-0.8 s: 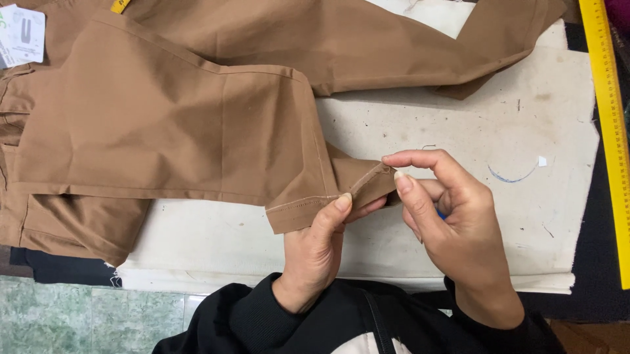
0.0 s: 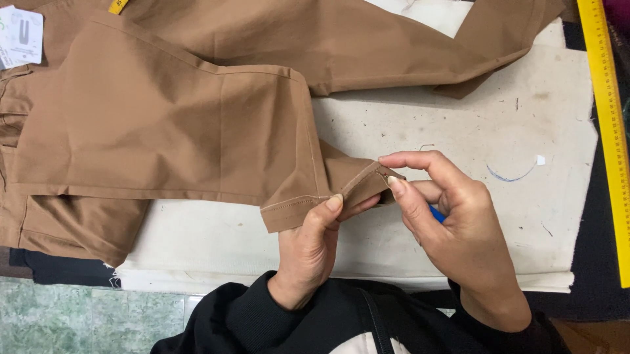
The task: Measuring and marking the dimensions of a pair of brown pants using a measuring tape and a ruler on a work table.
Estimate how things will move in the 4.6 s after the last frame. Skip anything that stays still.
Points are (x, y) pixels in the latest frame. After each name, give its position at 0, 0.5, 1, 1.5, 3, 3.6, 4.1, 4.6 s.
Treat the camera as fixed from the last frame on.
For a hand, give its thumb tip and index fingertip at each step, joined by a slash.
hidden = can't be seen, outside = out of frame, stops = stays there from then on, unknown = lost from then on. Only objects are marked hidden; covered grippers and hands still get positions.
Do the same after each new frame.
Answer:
blue-handled seam ripper: (431, 209) (433, 210) (432, 200) (435, 208) (436, 211) (434, 208) (442, 213) (448, 209)
left hand: (338, 195)/(348, 176) (340, 198)/(361, 187) (343, 201)/(345, 177) (337, 204)/(347, 181) (336, 205)/(348, 179) (337, 208)/(356, 182) (333, 207)/(346, 186) (330, 206)/(329, 171)
right hand: (394, 183)/(382, 168) (394, 185)/(382, 166) (402, 170)/(394, 167) (395, 184)/(384, 167) (396, 189)/(384, 172) (399, 179)/(388, 169) (402, 191)/(387, 169) (406, 188)/(391, 164)

